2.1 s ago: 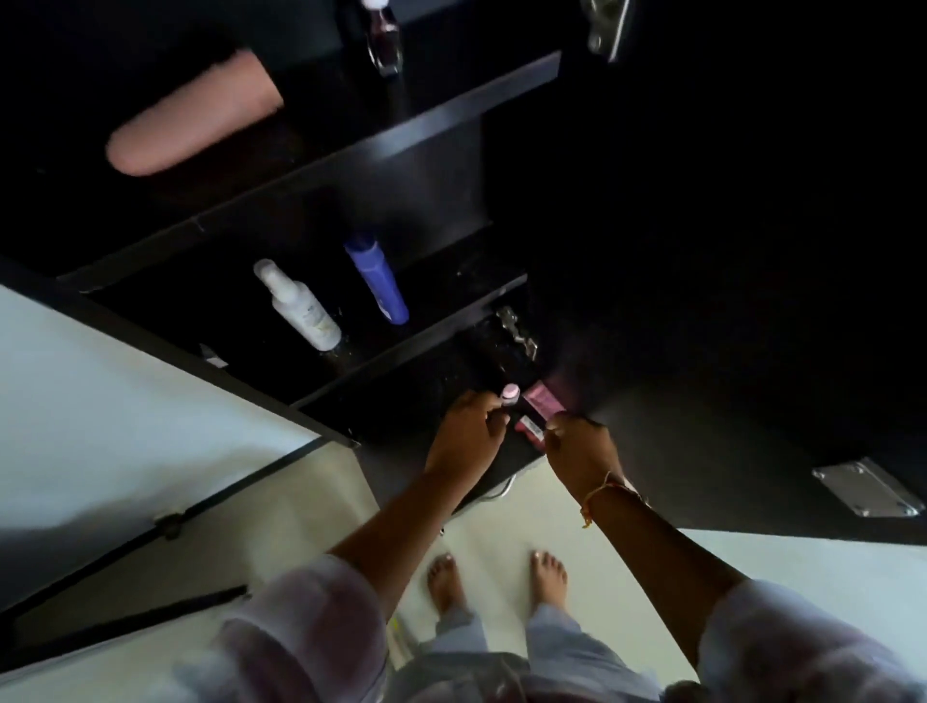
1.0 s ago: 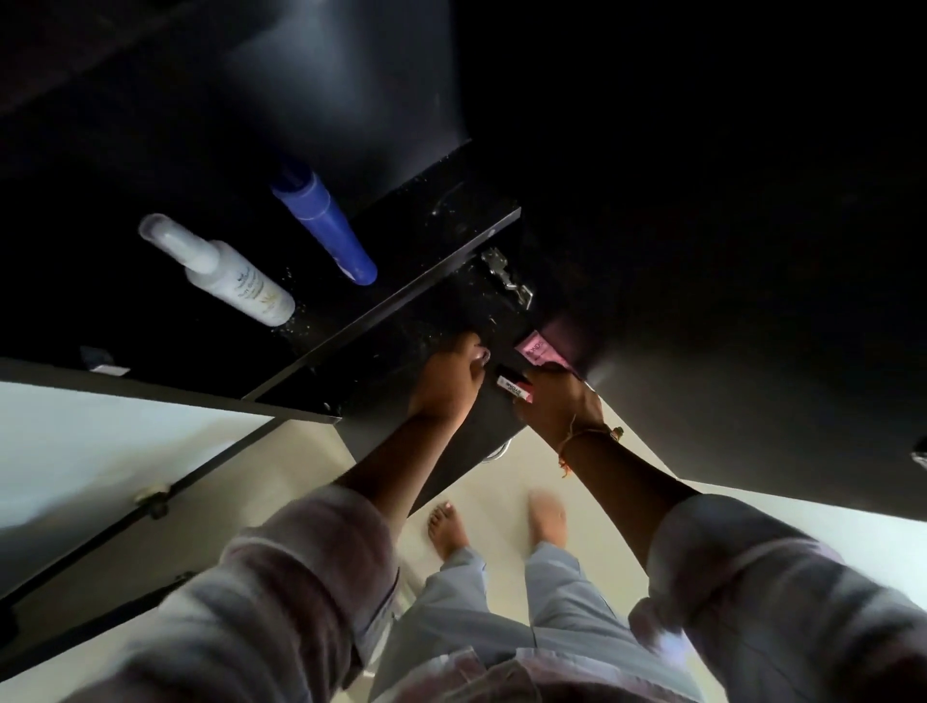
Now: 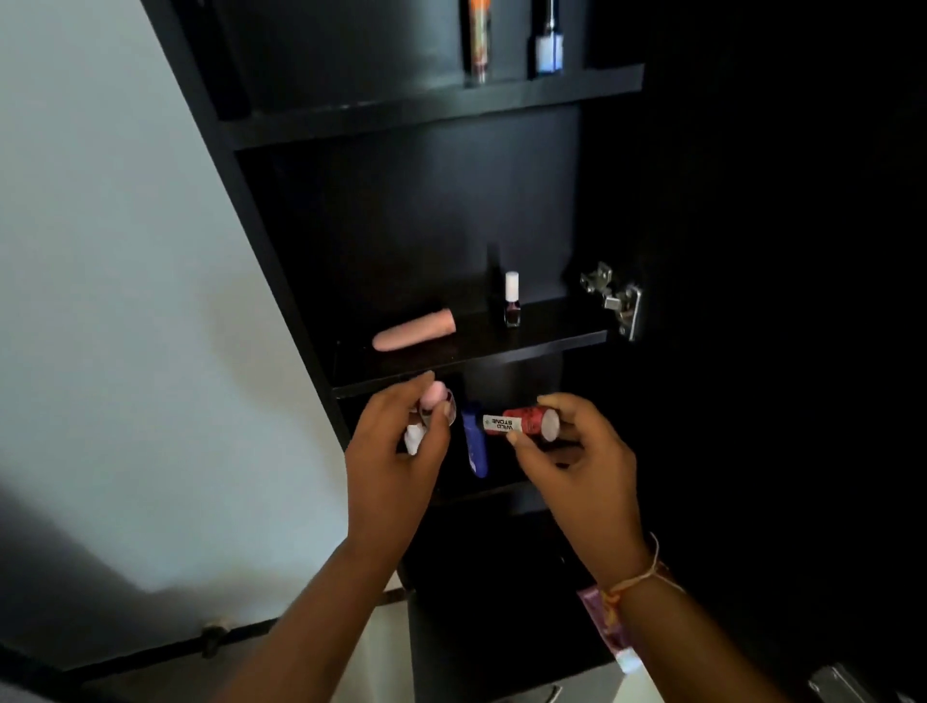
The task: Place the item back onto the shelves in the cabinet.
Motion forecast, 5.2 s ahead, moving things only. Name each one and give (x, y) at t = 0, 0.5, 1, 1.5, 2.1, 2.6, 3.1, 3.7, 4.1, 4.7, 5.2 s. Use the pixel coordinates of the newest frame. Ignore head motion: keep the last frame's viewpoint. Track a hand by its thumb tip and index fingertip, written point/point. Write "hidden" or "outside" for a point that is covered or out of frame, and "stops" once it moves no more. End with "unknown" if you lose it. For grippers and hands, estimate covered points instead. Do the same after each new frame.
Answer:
small bottle with pink cap: (437, 403) (357, 80) (345, 76) (337, 86) (345, 79) stops
red deodorant can with white label: (519, 423) (507, 109) (445, 27) (438, 36) (437, 70) (429, 95) (429, 101) (423, 50) (419, 68) (429, 75) (429, 75)
left hand: (446, 414)/(440, 383) (345, 33)/outside outside (326, 31)/outside (338, 26)/outside (345, 31)/outside (348, 31)/outside (336, 14)/outside (345, 28)/outside (396, 121)/(372, 67) (510, 484)/(506, 473)
right hand: (515, 445)/(534, 410) (506, 108)/(547, 22) outside outside (420, 42)/(460, 9) (425, 71)/(435, 42) (417, 71)/(424, 28) (398, 47)/(417, 38) (383, 70)/(412, 51) (430, 53)/(459, 25) (549, 434)/(543, 442)

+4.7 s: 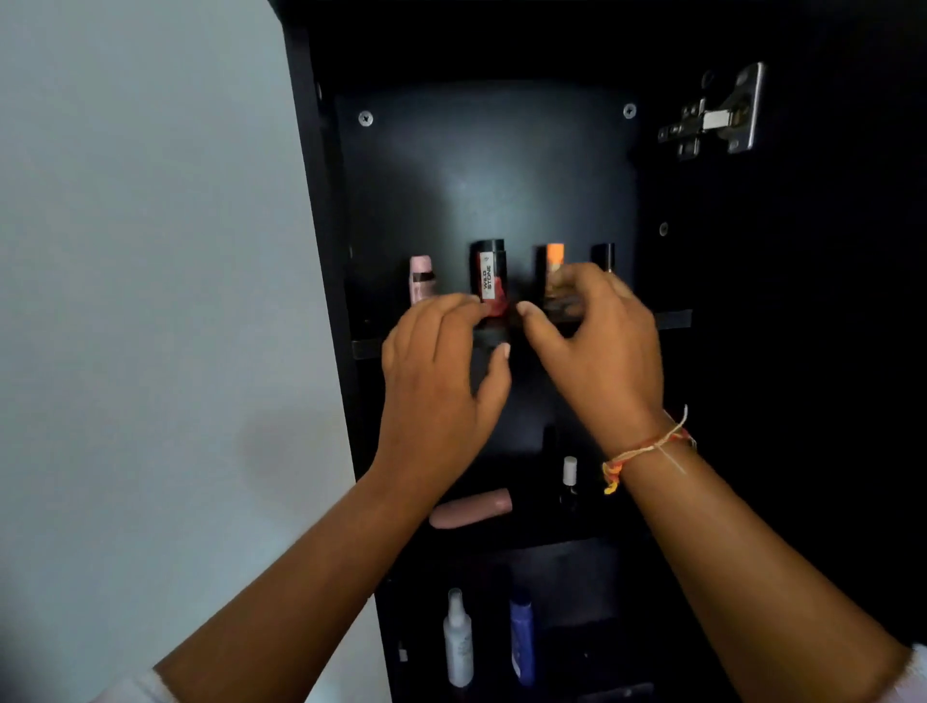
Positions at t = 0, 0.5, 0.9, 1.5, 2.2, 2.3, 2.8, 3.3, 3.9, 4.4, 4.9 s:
pink tube with white cap: hidden outside outside outside outside outside (587, 662) (582, 660) (592, 668) stops
left hand: (500, 356)/(486, 318) outside/(574, 702) outside outside outside outside outside outside outside outside outside
right hand: (529, 307)/(551, 288) (621, 651)/(613, 660) outside outside outside outside (587, 670)/(583, 670) outside/(600, 659) outside outside outside

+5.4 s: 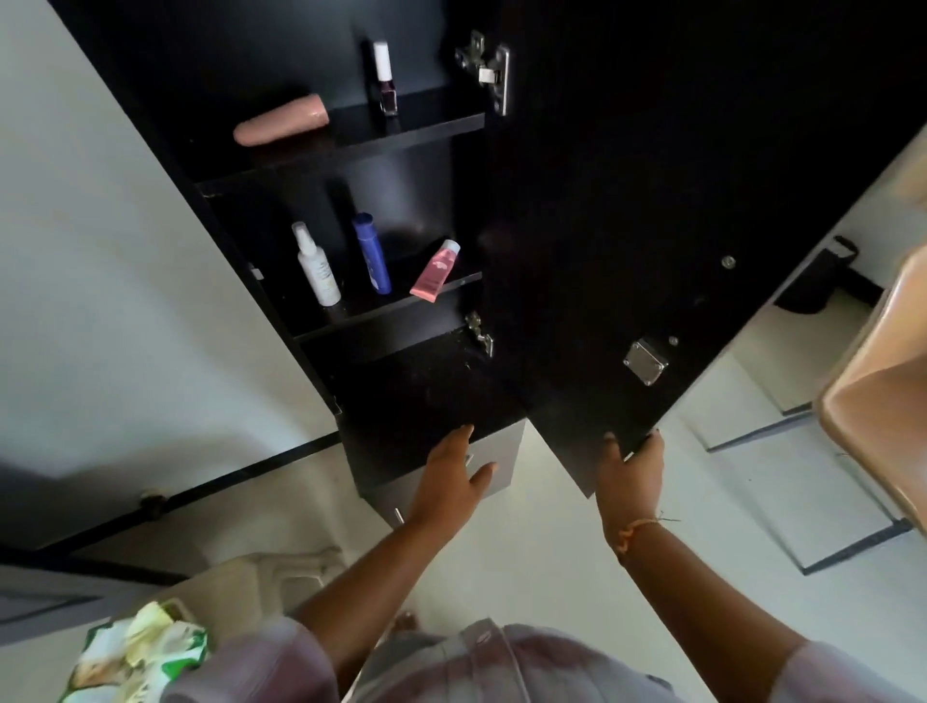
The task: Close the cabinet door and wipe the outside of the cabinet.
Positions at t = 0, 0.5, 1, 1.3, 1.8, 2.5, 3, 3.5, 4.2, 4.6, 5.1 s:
black mirrored cabinet door: (681, 203) (628, 192) (394, 206) (392, 224) (404, 225) (413, 201) (401, 208) (393, 277) stops
yellow wet wipe: (148, 628) (148, 628) (148, 628) (148, 628) (148, 628) (148, 628) (148, 628) (148, 628) (147, 625) (136, 581) (326, 472)
left hand: (493, 459)/(470, 423) (517, 491)/(500, 459) (362, 437)/(357, 451) (320, 399)/(330, 422) (295, 363)/(308, 374) (294, 353)/(303, 356) (285, 428)/(283, 410) (173, 634)/(152, 633) (172, 647)/(159, 642) (131, 602)/(136, 600) (317, 481)/(320, 471)
right hand: (610, 432)/(623, 426) (538, 474)/(547, 484) (408, 473)/(386, 435) (368, 451)/(359, 406) (336, 420)/(331, 376) (316, 398)/(312, 352) (302, 432)/(291, 395) (171, 612)/(149, 583) (207, 602)/(193, 578) (190, 584)/(178, 549) (326, 470)/(333, 483)

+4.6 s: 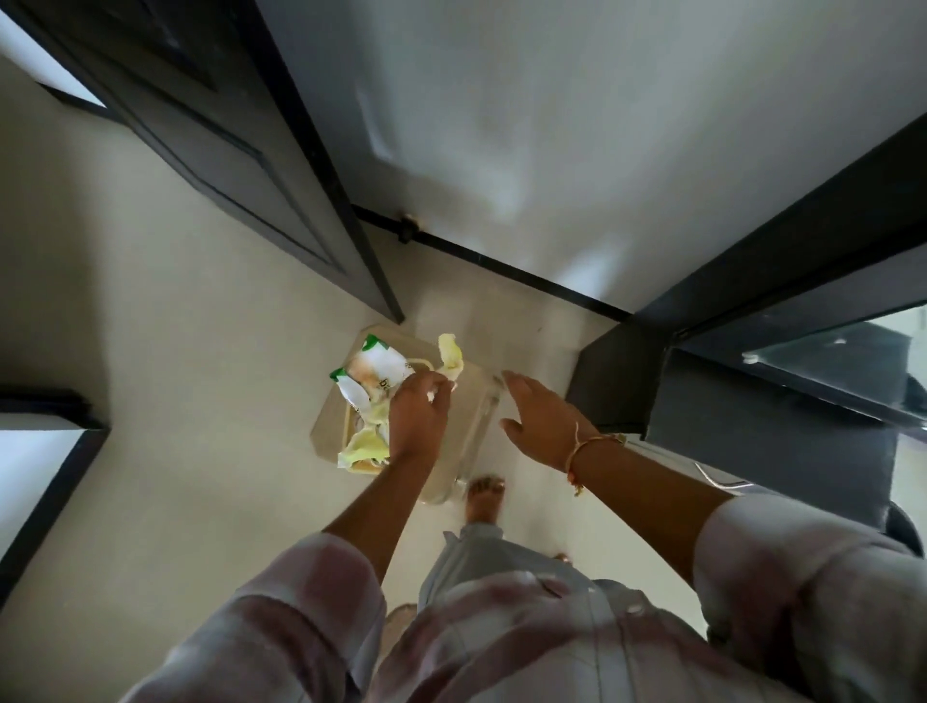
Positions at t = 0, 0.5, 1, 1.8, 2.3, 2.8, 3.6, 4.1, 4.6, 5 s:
yellow wet wipe: (449, 358) (668, 419) outside (894, 481) (864, 422) (890, 439) (880, 452) (780, 388) (675, 400) (832, 489)
left hand: (448, 383)/(448, 381) (664, 429)/(669, 418) (754, 462)/(790, 428) (733, 453)/(768, 424) (736, 458)/(769, 423) (731, 455)/(766, 422) (733, 443)/(743, 396) (684, 411)/(693, 384) (669, 395)/(681, 373) (719, 453)/(742, 424)
right hand: (503, 418)/(503, 371) (686, 431)/(677, 445) outside/(917, 541) (881, 504)/(879, 484) (856, 435)/(855, 416) (891, 456)/(879, 441) (869, 471)/(866, 457) (778, 403)/(759, 396) (687, 422)/(673, 415) (844, 517)/(833, 490)

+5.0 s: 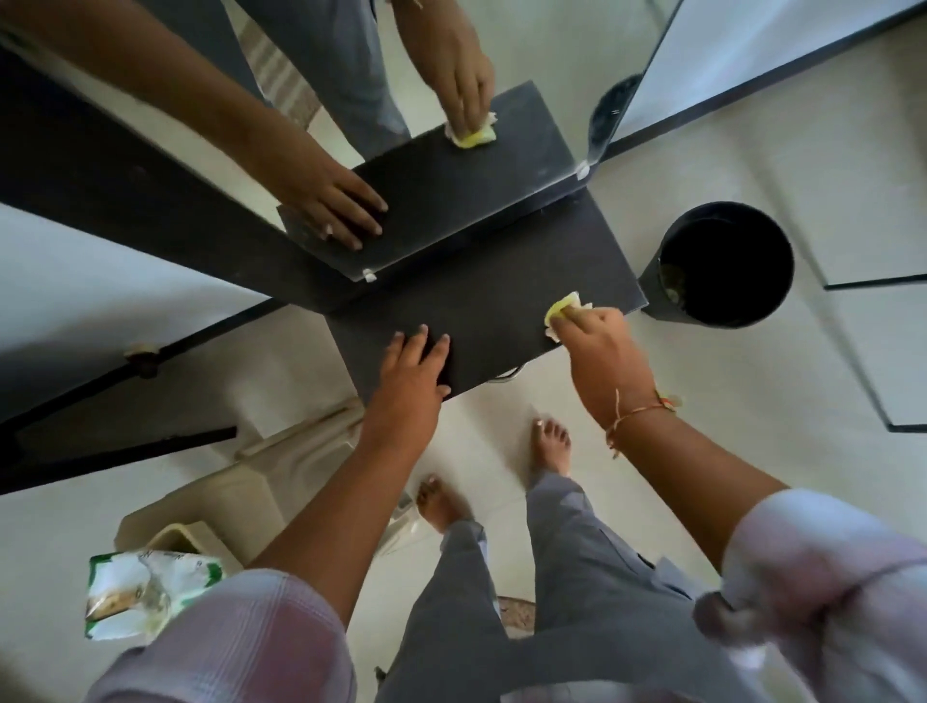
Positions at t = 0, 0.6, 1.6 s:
yellow wet wipe: (565, 313) (612, 259) (855, 255)
left hand: (445, 380)/(442, 329) (460, 377)/(456, 329) (832, 298)/(829, 242)
right hand: (585, 337)/(564, 316) (615, 277)/(606, 267) (863, 253)/(859, 251)

